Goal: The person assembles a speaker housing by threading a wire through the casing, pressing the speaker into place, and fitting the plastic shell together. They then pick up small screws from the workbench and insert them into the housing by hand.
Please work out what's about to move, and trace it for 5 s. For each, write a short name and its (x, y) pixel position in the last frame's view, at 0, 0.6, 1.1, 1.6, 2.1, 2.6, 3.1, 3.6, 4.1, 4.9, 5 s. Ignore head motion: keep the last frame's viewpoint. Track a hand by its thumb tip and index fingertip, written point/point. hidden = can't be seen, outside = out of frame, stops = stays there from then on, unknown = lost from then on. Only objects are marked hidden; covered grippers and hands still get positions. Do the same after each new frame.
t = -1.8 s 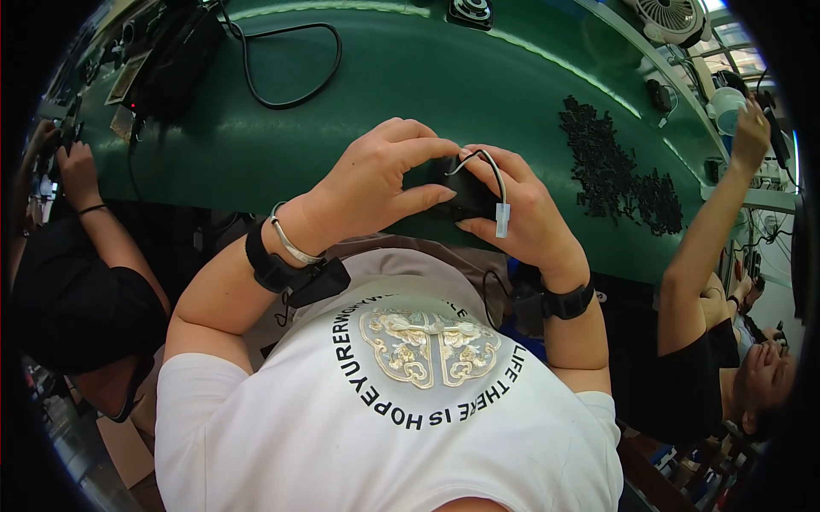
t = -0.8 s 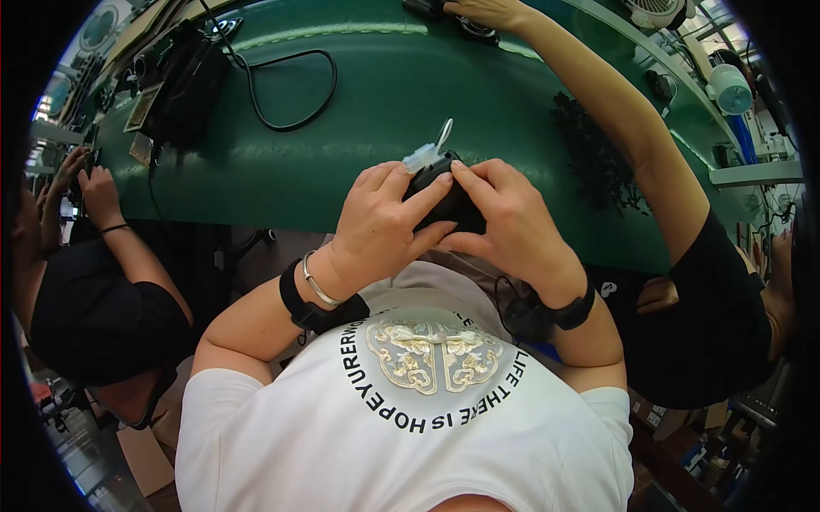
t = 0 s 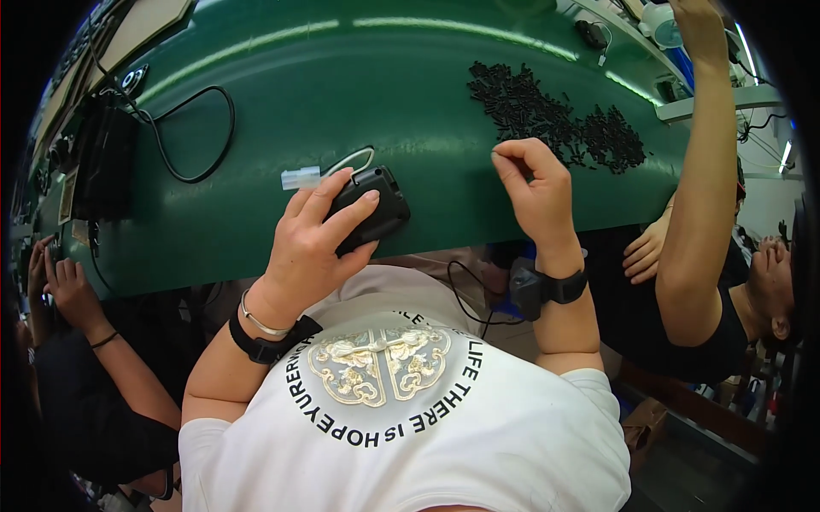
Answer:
black speaker housing with white wire: (369, 209) (382, 206) stops
small black screw: hidden hidden hidden (503, 153) (415, 165) hidden hidden hidden hidden hidden hidden
small black screw: hidden hidden hidden hidden hidden hidden (501, 153) (425, 215) hidden hidden hidden
left hand: (363, 242)/(374, 196) (372, 237)/(391, 193) stops
right hand: (497, 159)/(499, 151) (514, 167)/(516, 159) (524, 143)/(525, 137) (512, 157)/(513, 148) (423, 168)/(425, 160) (400, 174)/(398, 166) (512, 157)/(510, 148) (433, 215)/(432, 208) (463, 182)/(465, 168) (395, 234)/(390, 228) (390, 234)/(385, 228)

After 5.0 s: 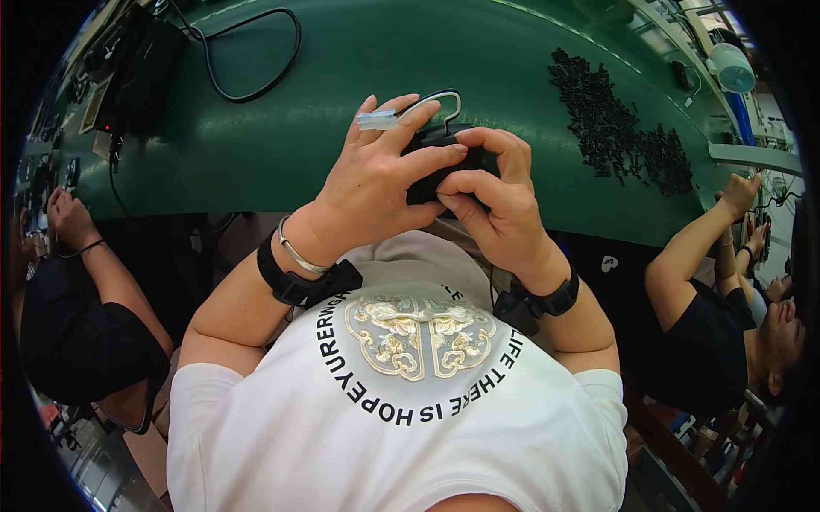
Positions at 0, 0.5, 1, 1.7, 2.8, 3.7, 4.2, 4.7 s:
black speaker housing with white wire: (448, 163) (447, 163) (447, 162) (436, 160) (445, 157) outside outside outside
left hand: (431, 197)/(460, 152) (420, 202)/(454, 158) (420, 198)/(453, 155) (427, 205)/(454, 162) (425, 197)/(459, 150) outside outside outside
right hand: (448, 194)/(446, 186) (515, 175)/(523, 163) (588, 161)/(591, 155) (443, 137)/(439, 128) (476, 41)/(467, 48) (461, 54)/(453, 60) (474, 57)/(466, 61) unknown

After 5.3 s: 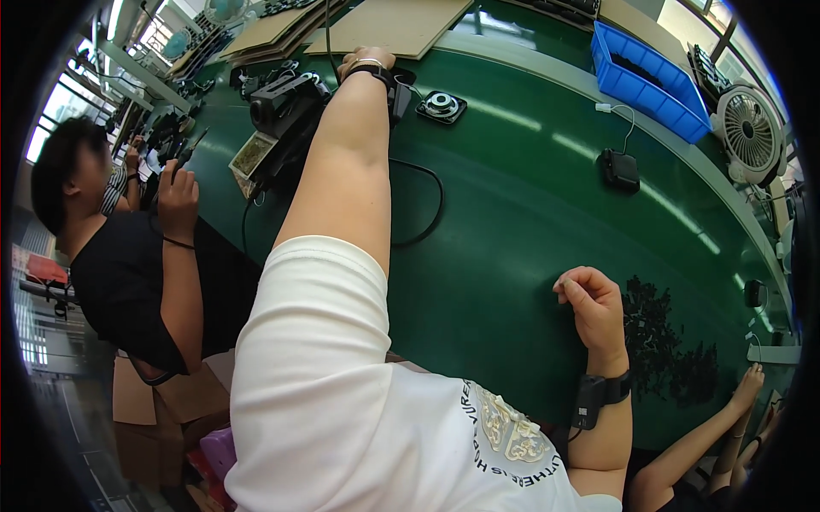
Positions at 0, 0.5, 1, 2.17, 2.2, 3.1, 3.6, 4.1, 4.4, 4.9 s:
black speaker shell with white wire: hidden hidden (369, 26) (515, 265) (519, 263) (511, 258) (531, 278) (524, 322) (519, 329) (515, 321)
silver speaker in black base: hidden hidden hidden (545, 341) (545, 340) (521, 331) (496, 338) (496, 338) (495, 348) hidden
left hand: (385, 59)/(357, 50) (387, 69)/(369, 70) (388, 33)/(367, 37) (530, 345)/(565, 279) (529, 348)/(566, 283) (506, 239)/(519, 230) (501, 268)/(545, 204) (508, 317)/(568, 280) (521, 314)/(532, 306) (496, 338)/(555, 275)
right hand: (566, 282)/(562, 285) (571, 286)/(565, 289) (567, 279)/(561, 280) (573, 316)/(591, 293) (567, 325)/(589, 300) (513, 346)/(545, 296) (549, 323)/(566, 274) (511, 353)/(529, 287) (500, 340)/(538, 286) (497, 335)/(538, 293)

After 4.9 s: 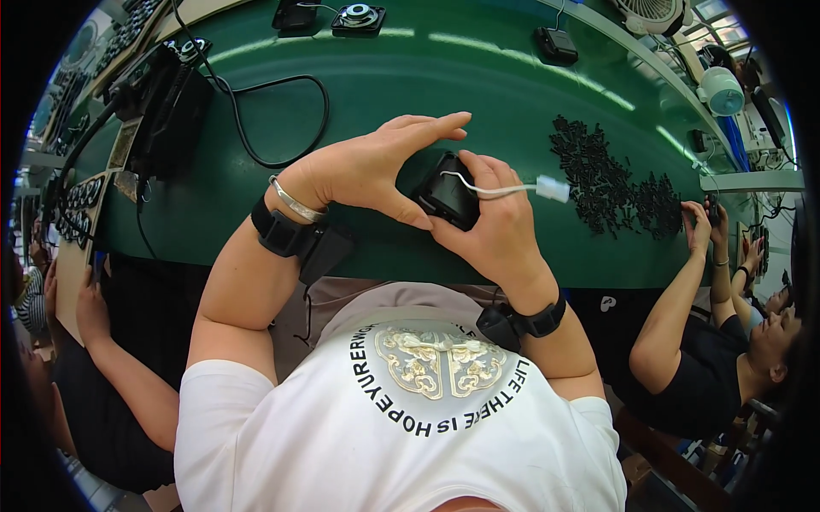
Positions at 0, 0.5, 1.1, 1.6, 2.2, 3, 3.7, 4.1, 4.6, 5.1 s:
black speaker shell with white wire: (451, 192) (469, 200) (477, 211) (474, 203) (464, 200) (450, 199) (444, 201) (439, 203) (444, 200) (447, 200)
left hand: (437, 212)/(474, 123) (440, 225)/(492, 144) (470, 204)/(479, 190) (443, 207)/(472, 162) (427, 216)/(483, 137) (439, 222)/(457, 190) (439, 233)/(453, 198) (434, 230)/(450, 198) (432, 234)/(456, 198) (436, 232)/(462, 198)
right hand: (437, 216)/(464, 153) (462, 225)/(487, 164) (465, 231)/(476, 166) (467, 232)/(478, 166) (463, 230)/(472, 168) (440, 226)/(478, 169) (461, 187)/(444, 169) (454, 179)/(440, 172) (524, 145)/(522, 135) (551, 147)/(553, 143)

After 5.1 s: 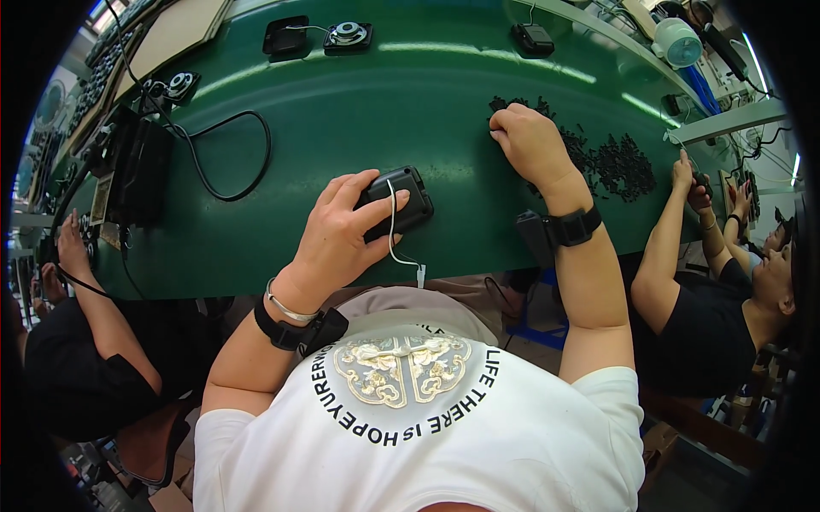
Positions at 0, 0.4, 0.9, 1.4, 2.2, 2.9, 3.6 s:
right hand: (496, 131)/(498, 126) (493, 126)/(496, 127) (498, 124)/(494, 124) (426, 166)/(428, 157) (429, 172)/(420, 166) (436, 216)/(435, 211) (430, 215)/(441, 203)

